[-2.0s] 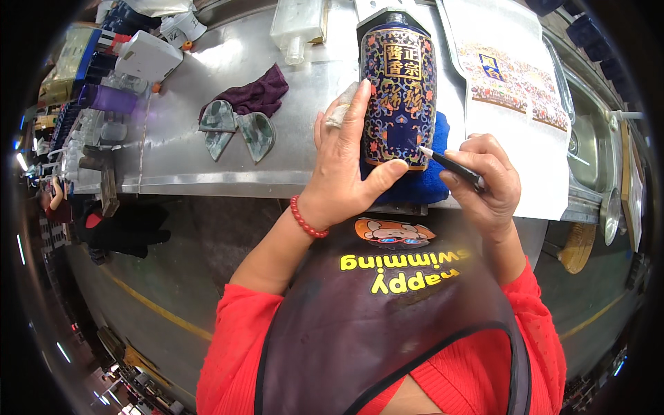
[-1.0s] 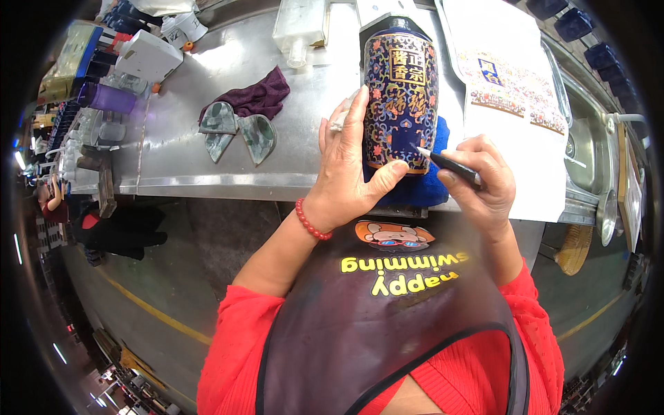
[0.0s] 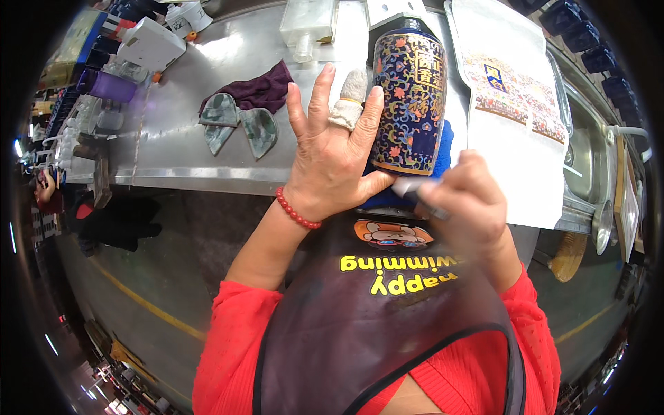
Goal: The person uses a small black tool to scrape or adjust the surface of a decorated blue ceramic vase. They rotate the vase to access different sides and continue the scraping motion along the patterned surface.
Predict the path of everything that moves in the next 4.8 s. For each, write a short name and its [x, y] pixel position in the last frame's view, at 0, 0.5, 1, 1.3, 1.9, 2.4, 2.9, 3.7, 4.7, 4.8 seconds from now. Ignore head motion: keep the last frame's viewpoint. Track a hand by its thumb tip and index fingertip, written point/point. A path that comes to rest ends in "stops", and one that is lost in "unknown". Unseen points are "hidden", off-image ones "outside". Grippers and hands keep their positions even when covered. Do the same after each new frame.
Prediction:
small black scraper with pale edge: [414, 193] [423, 174] [415, 174] [411, 177] [416, 180] [418, 194] [460, 165] [410, 209] [449, 160] [449, 160]
left hand: [396, 175]/[378, 91] [402, 165]/[376, 85] [387, 171]/[368, 94] [396, 174]/[375, 93] [389, 168]/[374, 90] [407, 186]/[366, 107] [395, 172]/[373, 116] [405, 171]/[398, 100] [402, 171]/[371, 97] [402, 171]/[370, 97]
right hand: [430, 207]/[422, 192] [432, 187]/[431, 174] [428, 205]/[424, 191] [423, 203]/[419, 190] [434, 204]/[425, 190] [428, 200]/[424, 185] [447, 167]/[453, 154] [421, 203]/[416, 198] [441, 154]/[443, 147] [440, 154]/[443, 148]

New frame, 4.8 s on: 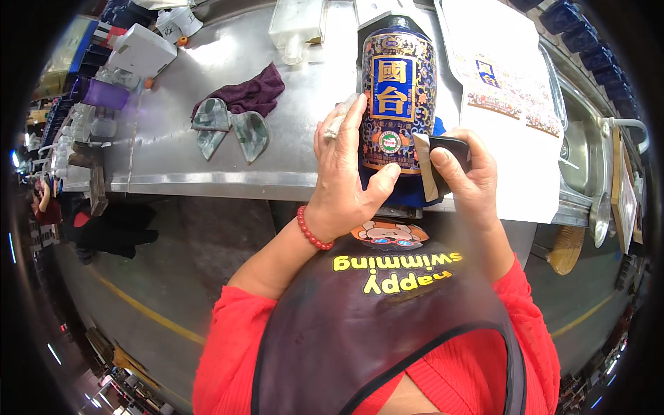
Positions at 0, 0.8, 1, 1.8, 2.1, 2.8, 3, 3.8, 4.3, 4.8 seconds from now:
small black scraper with pale edge: [441, 158] [441, 155] [440, 154] [444, 154] [440, 154] [452, 157] [448, 157] [450, 152] [458, 145] [472, 140]
left hand: [394, 171]/[360, 97] [405, 213]/[411, 180] [382, 210]/[381, 177] [361, 192]/[366, 163] [365, 192]/[385, 175] [394, 177]/[382, 123] [379, 186]/[401, 172] [385, 195]/[397, 180] [399, 139]/[415, 106] [408, 186]/[428, 159]
right hand: [432, 152]/[435, 146] [432, 151]/[434, 143] [432, 149]/[433, 144] [434, 147]/[436, 142] [432, 148]/[432, 143] [446, 151]/[445, 147] [442, 151]/[442, 147] [443, 145]/[447, 138] [450, 138]/[454, 132] [467, 141]/[471, 136]

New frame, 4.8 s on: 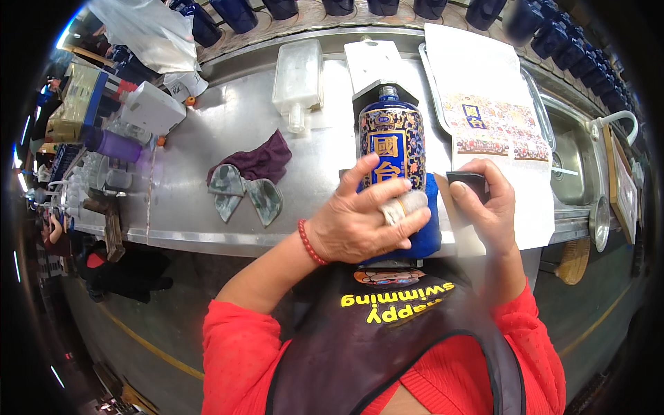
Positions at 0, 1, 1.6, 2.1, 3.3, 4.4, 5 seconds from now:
small black scraper with pale edge: [462, 190] [428, 119] [428, 104] [428, 92] [431, 119] [450, 194] [461, 186]
left hand: [407, 242]/[422, 216] [395, 235]/[368, 183] [401, 234]/[362, 179] [401, 236]/[359, 180] [399, 235]/[357, 175] [388, 210]/[352, 123] [430, 198]/[428, 139]
right hand: [457, 192]/[460, 186] [418, 133]/[429, 125] [397, 182]/[404, 175] [425, 100]/[428, 94] [416, 125]/[418, 112] [446, 195]/[446, 193] [454, 178]/[454, 168]

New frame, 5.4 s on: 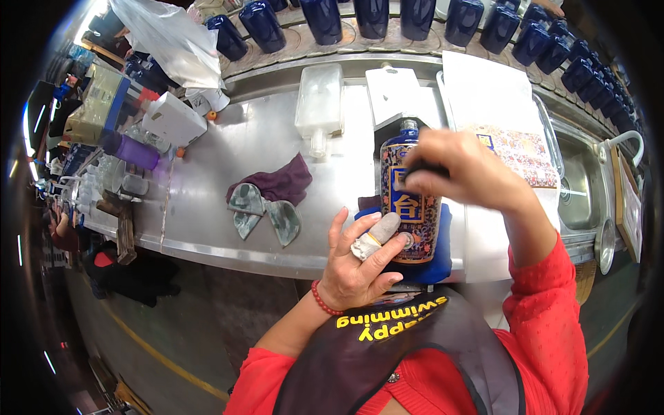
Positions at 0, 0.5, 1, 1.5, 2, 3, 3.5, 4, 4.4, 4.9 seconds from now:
small black scraper with pale edge: [424, 170] [449, 146] [463, 220] [447, 229] [442, 233] [442, 236] [454, 224] [440, 147] [445, 141] [451, 133]
left hand: [406, 278]/[401, 236] [415, 266]/[389, 206] [406, 268]/[372, 183] [418, 205]/[384, 131] [419, 228]/[393, 154] [408, 194]/[392, 141] [446, 243]/[448, 194] [418, 258]/[394, 202] [416, 258]/[385, 199] [412, 256]/[381, 199]
right hand: [414, 169]/[413, 151] [436, 143]/[434, 132] [462, 218]/[459, 213] [447, 224]/[444, 220] [448, 222]/[445, 219] [448, 219]/[443, 218] [455, 214]/[451, 211] [427, 155]/[430, 150] [422, 209]/[432, 208] [443, 144]/[451, 139]

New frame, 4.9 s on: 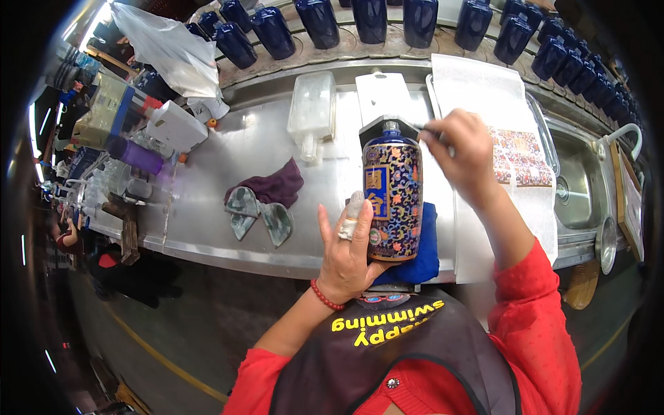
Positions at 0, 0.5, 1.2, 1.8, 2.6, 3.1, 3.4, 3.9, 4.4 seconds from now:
small black scraper with pale edge: [431, 133] [434, 155] [438, 181] [436, 183] [436, 184] [440, 183] [449, 175] [447, 163] [444, 160]
left hand: [399, 256]/[364, 199] [400, 258]/[365, 200] [400, 254]/[378, 177] [405, 219]/[385, 152] [405, 212]/[386, 148] [397, 200]/[383, 149] [397, 192]/[388, 152] [389, 179]/[388, 150] [390, 176]/[391, 148]
right hand: [423, 144]/[431, 139] [398, 199]/[405, 184] [437, 181]/[439, 179] [434, 178]/[436, 179] [432, 180]/[437, 177] [435, 181]/[439, 178] [444, 172]/[448, 169] [442, 162]/[448, 160] [438, 159]/[445, 154]

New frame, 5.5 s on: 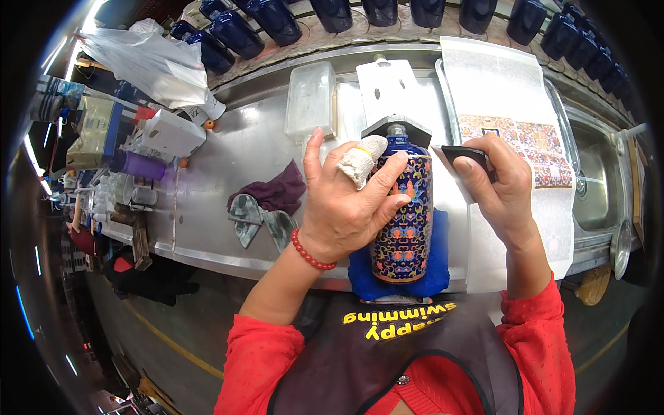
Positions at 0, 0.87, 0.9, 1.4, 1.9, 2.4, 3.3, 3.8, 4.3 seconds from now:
small black scraper with pale edge: [461, 162] hidden hidden hidden [445, 158] [410, 206] [456, 191] [396, 272] [425, 235]
left hand: [408, 199]/[401, 156] [401, 198]/[396, 159] [401, 198]/[397, 159] [399, 195]/[390, 152] [406, 206]/[393, 149] [406, 295]/[376, 216] [405, 253]/[370, 164] [406, 277]/[365, 216] [405, 271]/[365, 211]
right hand: [452, 163]/[462, 154] [439, 186]/[413, 157] [439, 187]/[413, 157] [447, 183]/[417, 152] [438, 169]/[445, 153] [414, 199]/[412, 187] [446, 195]/[449, 184] [410, 276]/[402, 275] [437, 260]/[426, 255]

